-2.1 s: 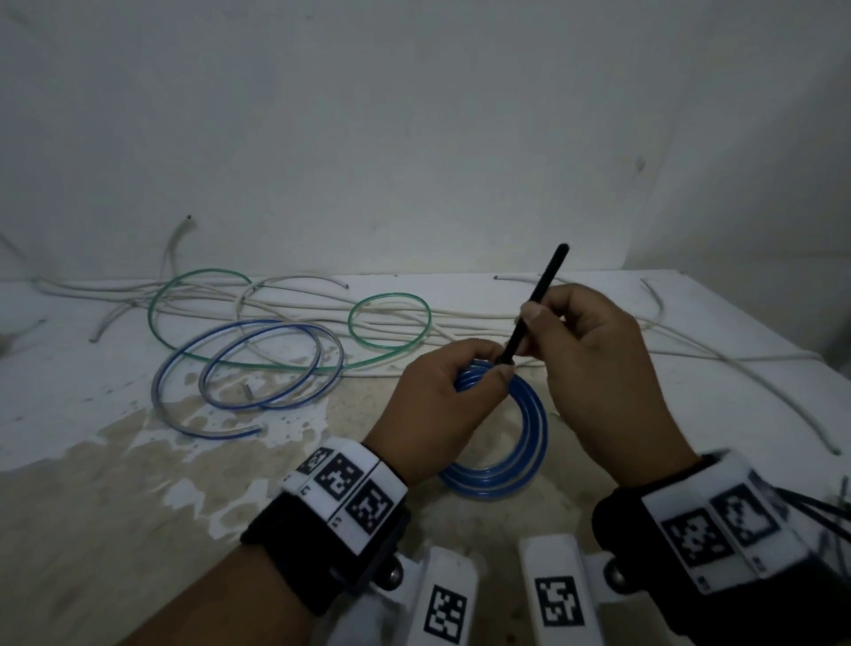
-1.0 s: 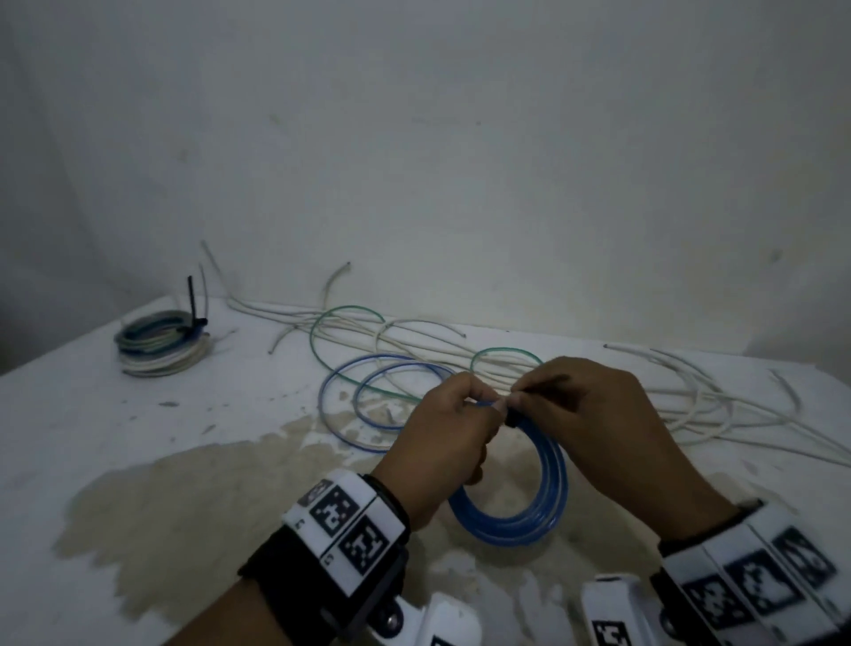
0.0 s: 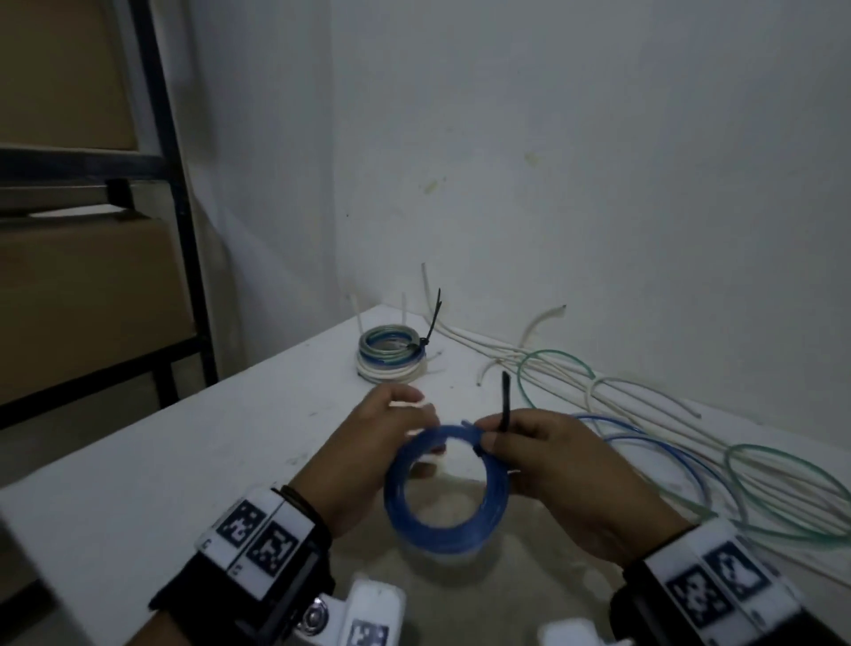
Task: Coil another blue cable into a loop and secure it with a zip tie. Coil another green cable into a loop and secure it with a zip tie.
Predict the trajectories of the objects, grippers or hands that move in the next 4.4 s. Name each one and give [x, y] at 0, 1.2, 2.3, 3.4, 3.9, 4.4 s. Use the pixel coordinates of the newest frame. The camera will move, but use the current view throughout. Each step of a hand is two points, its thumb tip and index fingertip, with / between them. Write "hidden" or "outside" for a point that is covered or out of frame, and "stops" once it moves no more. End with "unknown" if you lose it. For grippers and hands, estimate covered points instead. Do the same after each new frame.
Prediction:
coiled blue cable: [447, 489] [387, 324] [394, 336] [405, 338] stops
black zip tie: [505, 410] [382, 313] [378, 327] [385, 327] stops
left hand: [427, 410]/[428, 403] [374, 328]/[375, 334] [371, 336]/[368, 341] [460, 393]/[449, 410] [708, 490]/[719, 498] [693, 499]/[713, 506]
right hand: [482, 434]/[469, 439] [488, 423]/[481, 428] [491, 432]/[483, 438] [590, 434]/[589, 442] outside [778, 543]/[760, 536]

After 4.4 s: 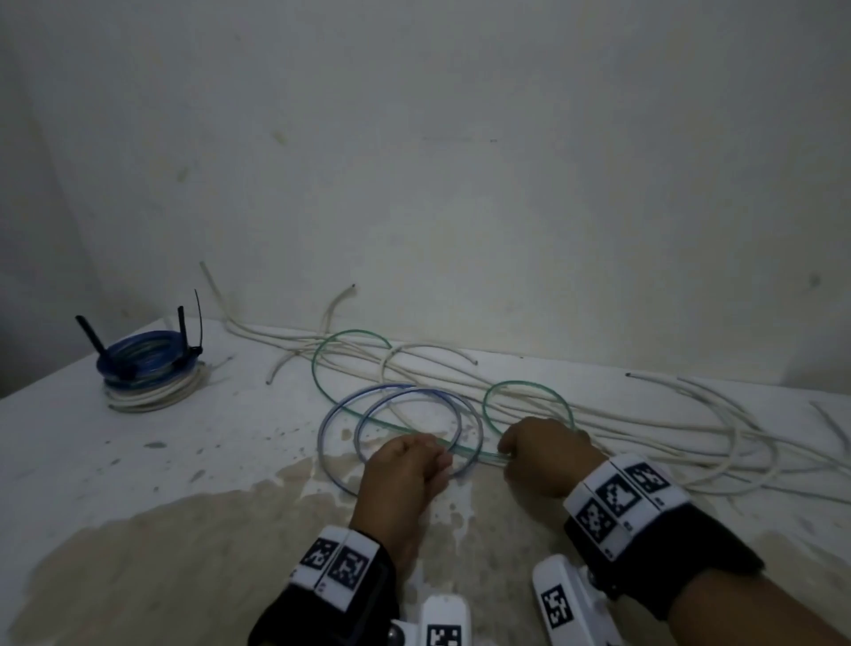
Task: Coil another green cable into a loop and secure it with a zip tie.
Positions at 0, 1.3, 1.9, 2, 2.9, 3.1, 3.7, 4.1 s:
green cable: [452, 410] [665, 381] [583, 398] [593, 399] [573, 443] [580, 447] [593, 456] [578, 424]
left hand: [434, 444]/[445, 446] [642, 362]/[664, 386] [579, 338]/[595, 354] [582, 346]/[601, 365] [613, 421]/[621, 437] [607, 403]/[618, 430] [599, 335]/[592, 370] [660, 411]/[628, 374]
right hand: [512, 457]/[507, 455] outside/[837, 191] [602, 439]/[616, 458] [619, 408]/[624, 448] [689, 349]/[675, 375] [714, 338]/[684, 364] [729, 379]/[719, 407] [759, 372]/[752, 380]

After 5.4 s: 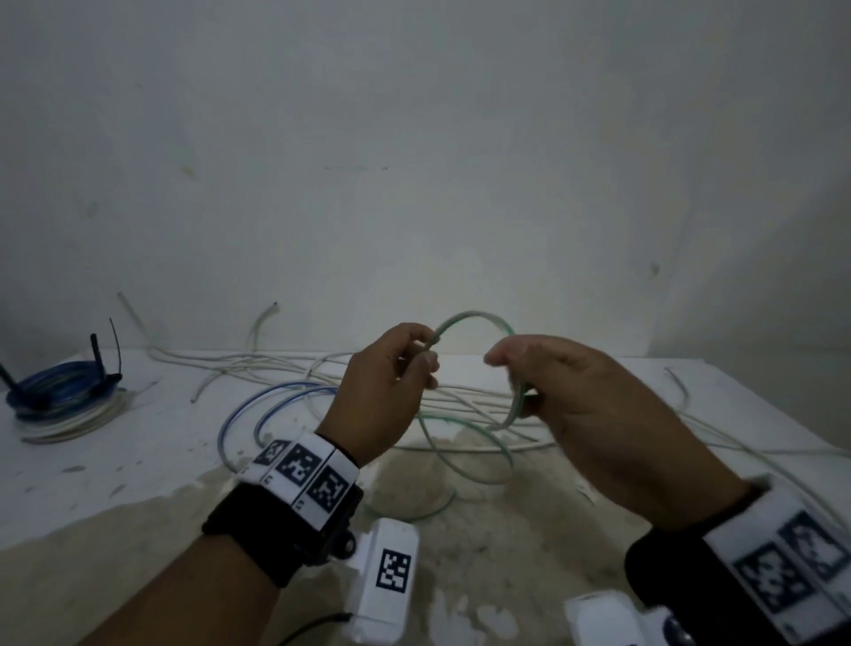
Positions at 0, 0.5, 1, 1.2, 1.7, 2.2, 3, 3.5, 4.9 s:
green cable: [469, 393] [483, 391] [497, 422] [505, 436] [496, 446] [493, 463] [474, 437] [535, 380] [552, 355]
left hand: [429, 353]/[439, 351] [449, 353]/[474, 352] [471, 369]/[501, 365] [487, 379]/[514, 387] [490, 401]/[508, 394] [497, 428]/[512, 418] [475, 367]/[485, 393] [461, 383]/[463, 395] [495, 469]/[492, 460]
right hand: [510, 340]/[480, 362] [486, 399]/[476, 410] [471, 405]/[468, 428] [481, 403]/[493, 434] [505, 381]/[497, 406] [502, 402]/[497, 452] [488, 389]/[465, 413] [583, 301]/[554, 312] [614, 290]/[599, 291]

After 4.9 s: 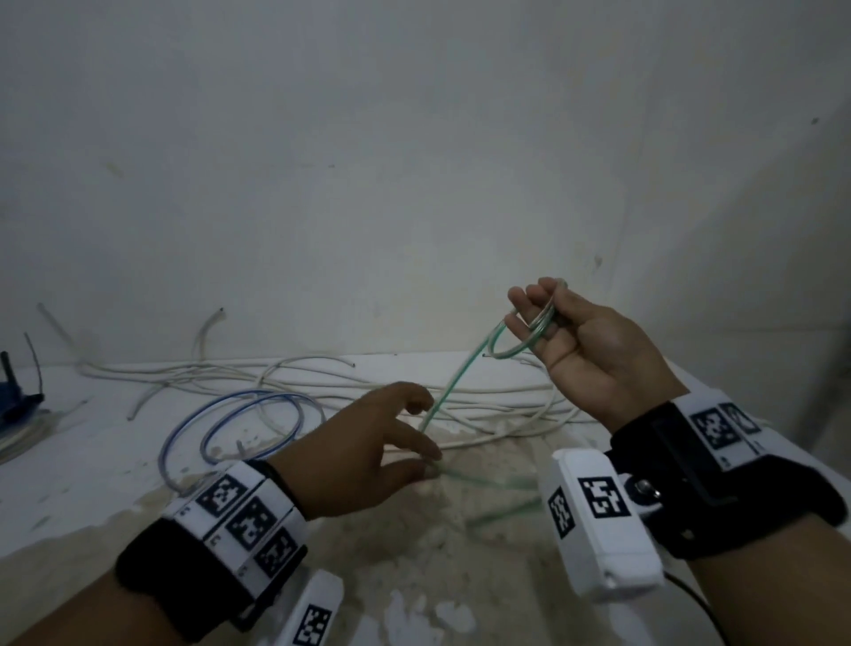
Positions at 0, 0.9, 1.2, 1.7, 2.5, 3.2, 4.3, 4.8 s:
green cable: [499, 349] [455, 416] [447, 408] [411, 410] [446, 428] [455, 400] [423, 438] [422, 466]
left hand: [447, 466]/[445, 457] [438, 403]/[436, 430] [447, 404]/[445, 400] [415, 373]/[421, 388] [432, 369]/[437, 362] [410, 335]/[436, 348] [385, 396]/[413, 411] [396, 417]/[419, 436]
right hand: [555, 283]/[541, 285] [503, 345]/[490, 350] [448, 377]/[425, 395] [429, 409]/[397, 424] [451, 370]/[446, 400] [460, 329]/[442, 315] [470, 397]/[462, 393] [454, 423]/[440, 418]

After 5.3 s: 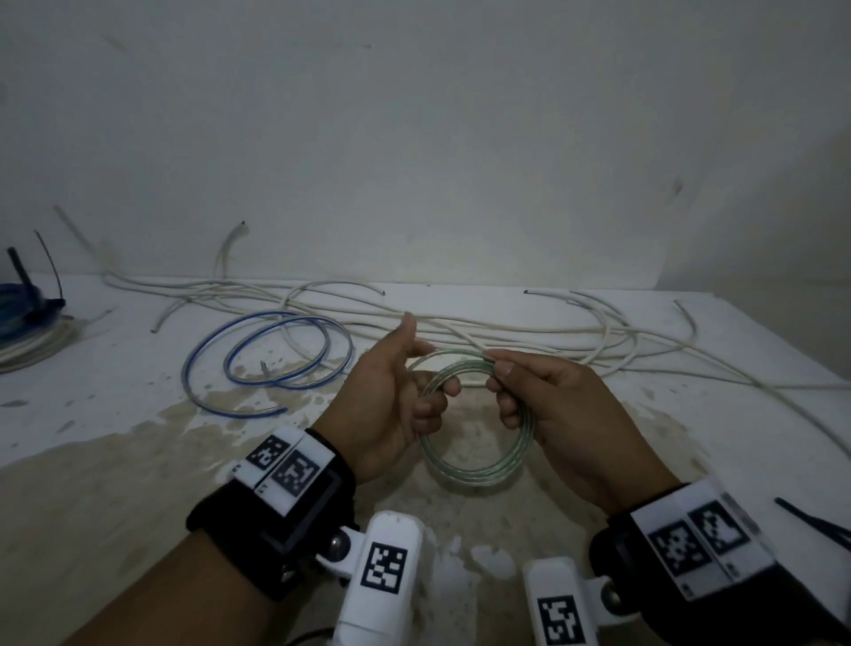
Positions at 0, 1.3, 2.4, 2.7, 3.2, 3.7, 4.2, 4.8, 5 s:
green cable: [476, 420] [657, 466] [621, 456] [564, 412] [520, 384] [531, 396] [512, 412] [515, 442] [519, 443]
black zip tie: hidden outside [818, 590] [721, 386] [536, 396] [505, 337] [490, 341] [525, 390] [533, 394]
left hand: [424, 321]/[440, 352] [604, 405]/[622, 433] [567, 404]/[587, 428] [518, 371]/[536, 371] [476, 337]/[498, 363] [513, 351]/[526, 352] [495, 349]/[500, 325] [505, 363]/[517, 334] [513, 367]/[530, 358]
right hand: [494, 364]/[480, 356] outside [832, 644]/outside [736, 412]/[752, 442] [563, 420]/[585, 454] [532, 395]/[512, 402] [521, 376]/[507, 381] [546, 354]/[549, 334] [559, 347]/[550, 335]

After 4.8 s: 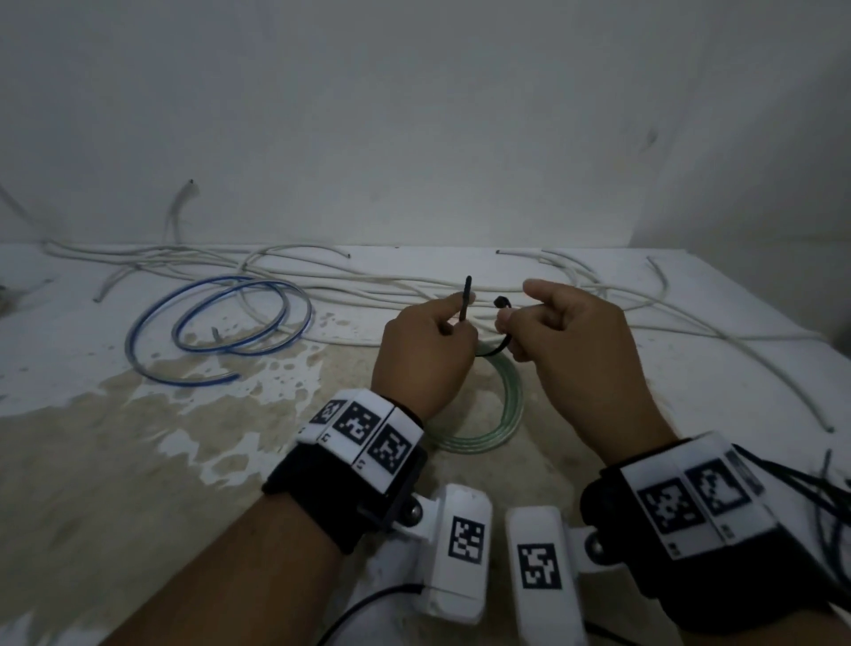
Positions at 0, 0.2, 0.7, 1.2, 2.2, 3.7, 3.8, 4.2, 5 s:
green cable: [475, 400] [478, 400] [481, 405] [483, 412] [479, 410] [494, 407] [501, 408] [503, 395] [513, 397]
black zip tie: [484, 346] [492, 350] [499, 351] [502, 358] [502, 348] [520, 345] [521, 345] [523, 316] [534, 312]
left hand: [464, 320]/[477, 289] [472, 323]/[490, 314] [481, 327]/[502, 318] [487, 334]/[509, 334] [485, 325]/[501, 320] [501, 320]/[522, 313] [505, 323]/[516, 350] [509, 317]/[521, 343] [514, 319]/[507, 369]
right hand: [503, 307]/[508, 287] [517, 299]/[509, 287] [524, 298]/[508, 292] [515, 310]/[499, 301] [516, 302]/[503, 292] [522, 294]/[515, 299] [524, 292]/[520, 298] [517, 299]/[522, 326] [526, 298]/[536, 325]

